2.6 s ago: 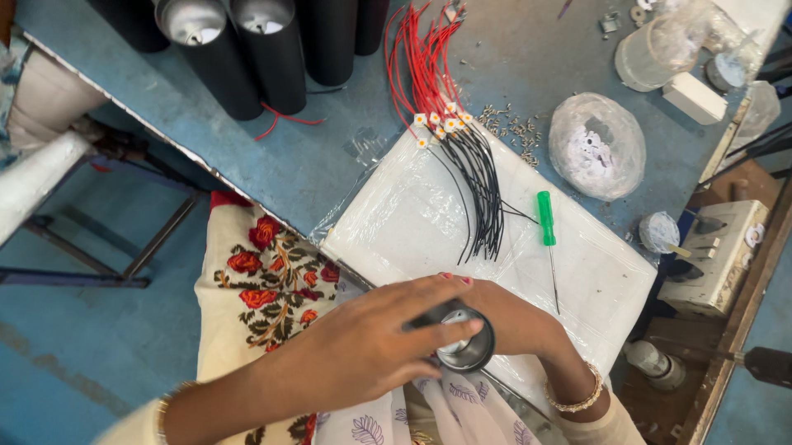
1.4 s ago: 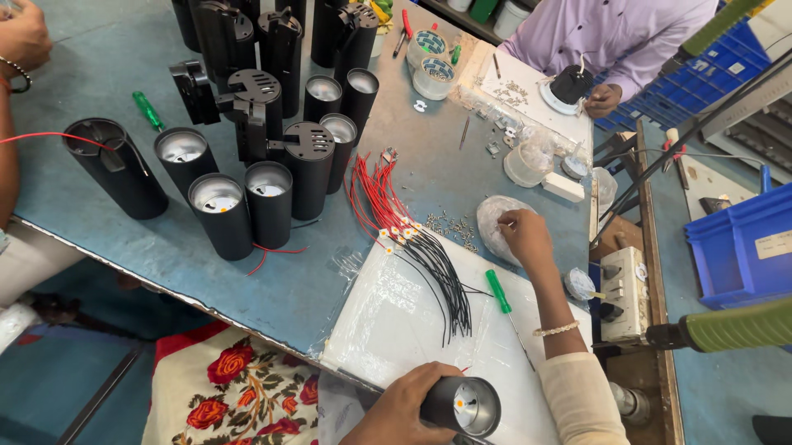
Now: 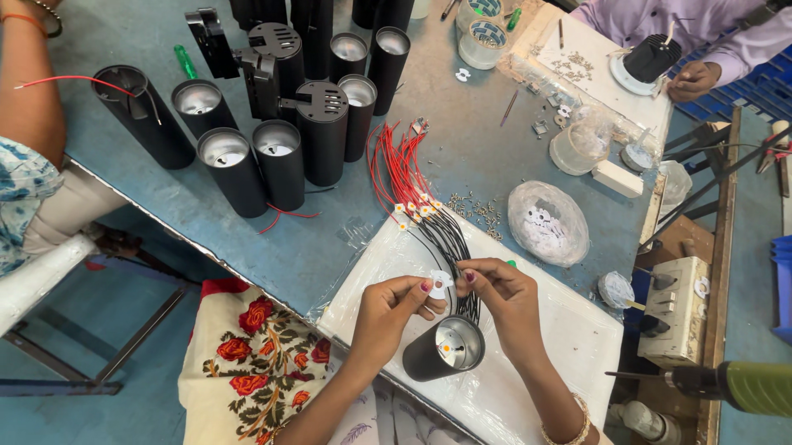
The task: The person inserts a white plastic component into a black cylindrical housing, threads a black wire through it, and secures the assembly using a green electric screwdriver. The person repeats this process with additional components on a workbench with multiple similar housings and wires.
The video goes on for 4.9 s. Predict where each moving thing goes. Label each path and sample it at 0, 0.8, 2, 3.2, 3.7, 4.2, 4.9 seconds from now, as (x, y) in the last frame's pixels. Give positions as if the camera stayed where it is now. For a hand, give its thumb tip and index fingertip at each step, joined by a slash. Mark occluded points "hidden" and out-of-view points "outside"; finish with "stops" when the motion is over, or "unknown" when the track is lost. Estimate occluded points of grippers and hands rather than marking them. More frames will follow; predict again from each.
black cylindrical housing: (443, 347) (443, 347) (449, 369) (460, 367) stops
white plastic holder disc: (438, 283) (444, 293) (455, 365) (465, 350) (466, 354) stops
left hand: (428, 283)/(440, 289) (435, 290)/(442, 295) (460, 406)/(456, 329) (455, 385)/(458, 350) (444, 387)/(454, 358) (452, 389)/(460, 355) (460, 396)/(462, 358)
right hand: (469, 275)/(458, 268) (465, 281)/(451, 281) (490, 387)/(464, 356) (468, 292)/(461, 279) (462, 296)/(457, 283) stops

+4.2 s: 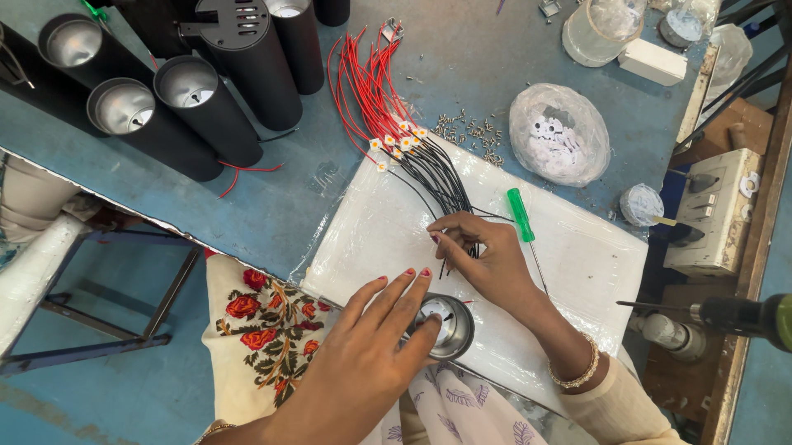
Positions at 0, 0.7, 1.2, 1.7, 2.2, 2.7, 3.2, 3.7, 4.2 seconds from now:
black cylindrical housing: (441, 328) (441, 329) (448, 324) (447, 307) (445, 325) (443, 333) stops
left hand: (420, 360)/(427, 322) (431, 364)/(432, 323) (416, 371)/(411, 344) (424, 344)/(420, 321) (429, 369)/(427, 323) (430, 375)/(422, 325) (429, 373)/(425, 332) (431, 376)/(424, 337) (433, 380)/(425, 333)

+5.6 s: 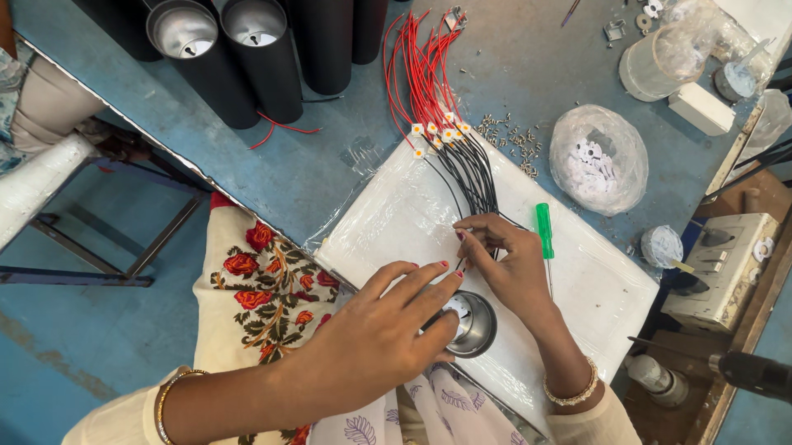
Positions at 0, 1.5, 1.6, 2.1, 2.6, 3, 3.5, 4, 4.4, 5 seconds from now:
black cylindrical housing: (465, 324) (452, 331) (451, 330) (441, 318) (435, 318) (440, 311) (438, 315) stops
white plastic holder disc: (459, 314) hidden hidden hidden hidden (441, 310) (431, 308) (431, 309) (430, 311) (436, 317)
left hand: (447, 360)/(443, 318) (439, 370)/(424, 330) (439, 368)/(425, 324) (430, 355)/(418, 314) (426, 351)/(411, 319) (424, 346)/(413, 322) (433, 361)/(424, 307) (431, 361)/(417, 327) (428, 363)/(417, 327) (418, 358)/(409, 340)
right hand: (462, 236)/(459, 228) (459, 243)/(453, 233) (461, 276)/(451, 244) (420, 336)/(406, 286) (413, 330)/(400, 282) (418, 329)/(407, 288) (417, 347)/(407, 282) (416, 349)/(405, 288) (416, 351)/(405, 288) (412, 362)/(401, 299)

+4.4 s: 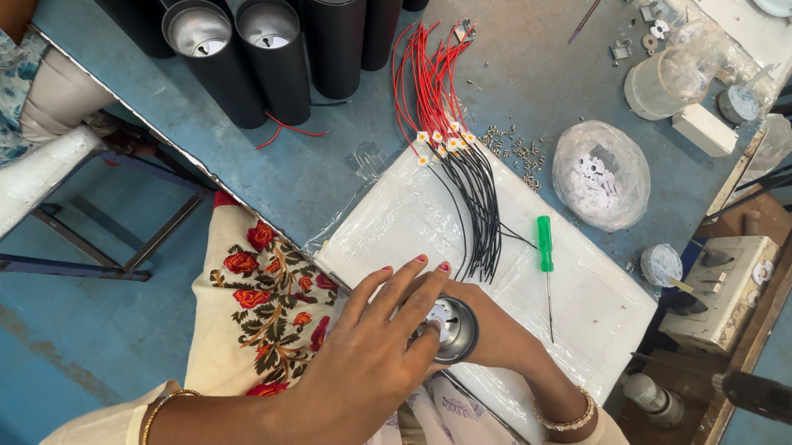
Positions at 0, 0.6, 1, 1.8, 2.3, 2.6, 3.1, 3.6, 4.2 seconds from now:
black cylindrical housing: (444, 328) (444, 330) (444, 329) (452, 346) (446, 349) (450, 343) (450, 336) (447, 347) (447, 344)
white plastic holder disc: (438, 319) (444, 325) (441, 320) (447, 336) (439, 336) (444, 333) (447, 340) hidden hidden
small metal screw: hidden hidden hidden hidden (523, 158) (524, 152) (455, 344) hidden hidden
left hand: (435, 371)/(425, 334) (425, 365)/(416, 347) (441, 359)/(417, 344) (431, 374)/(422, 353) (439, 392)/(424, 355) (443, 383)/(435, 343) (458, 376)/(443, 320) stops
right hand: (420, 358)/(411, 295) (416, 369)/(407, 306) (418, 346)/(406, 302) (548, 198)/(545, 185) (521, 164)/(527, 158) (522, 158)/(529, 151) (462, 358)/(460, 331) (472, 347)/(463, 324) (472, 343)/(469, 329)

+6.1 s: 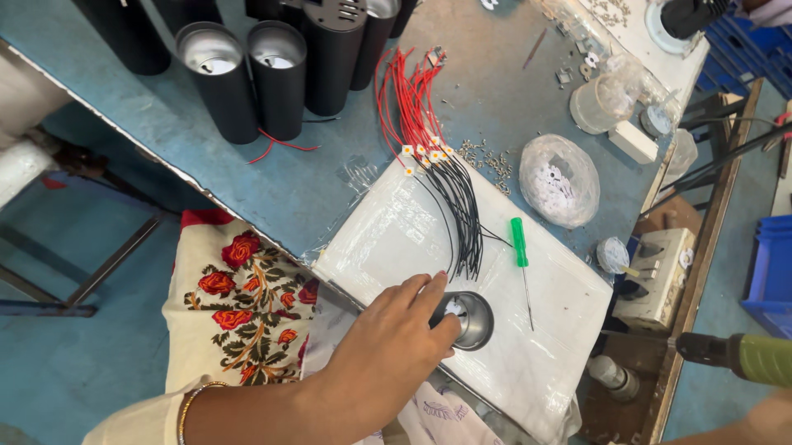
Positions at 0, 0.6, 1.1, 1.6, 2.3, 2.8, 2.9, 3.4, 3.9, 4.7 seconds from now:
green electric screwdriver: (750, 356) (732, 413) (644, 352) (635, 359) (653, 360) (673, 371) (676, 374) (676, 354) (647, 336) (639, 330)
left hand: (441, 353)/(440, 328) (444, 351)/(440, 331) (444, 350)/(440, 330) (444, 349)/(439, 332) (461, 351)/(453, 311) (472, 333)/(471, 317) (470, 334)/(471, 321) (465, 334)/(474, 322) (464, 377)/(466, 314) (425, 350)/(429, 335)

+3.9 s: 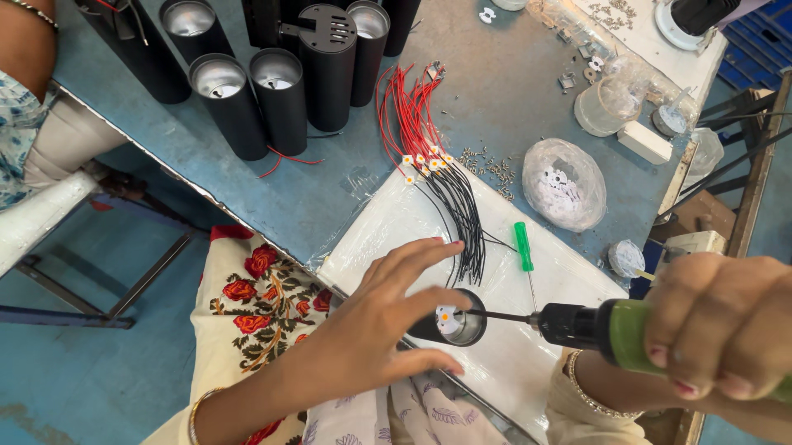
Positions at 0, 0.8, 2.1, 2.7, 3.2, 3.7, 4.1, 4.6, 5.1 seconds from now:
green electric screwdriver: (650, 337) (638, 329) (634, 327) (631, 326) (638, 333) (636, 330) (637, 340) (636, 330) (627, 322)
left hand: (456, 373)/(458, 312) (422, 348)/(426, 334) (447, 357)/(437, 330) stops
right hand: outside/(751, 396) outside/(702, 315) (749, 358)/(695, 316) (758, 378)/(692, 324) (726, 361)/(696, 327) (690, 325)/(646, 361) (753, 402)/(709, 331) (715, 353)/(686, 331) (727, 350)/(673, 309)

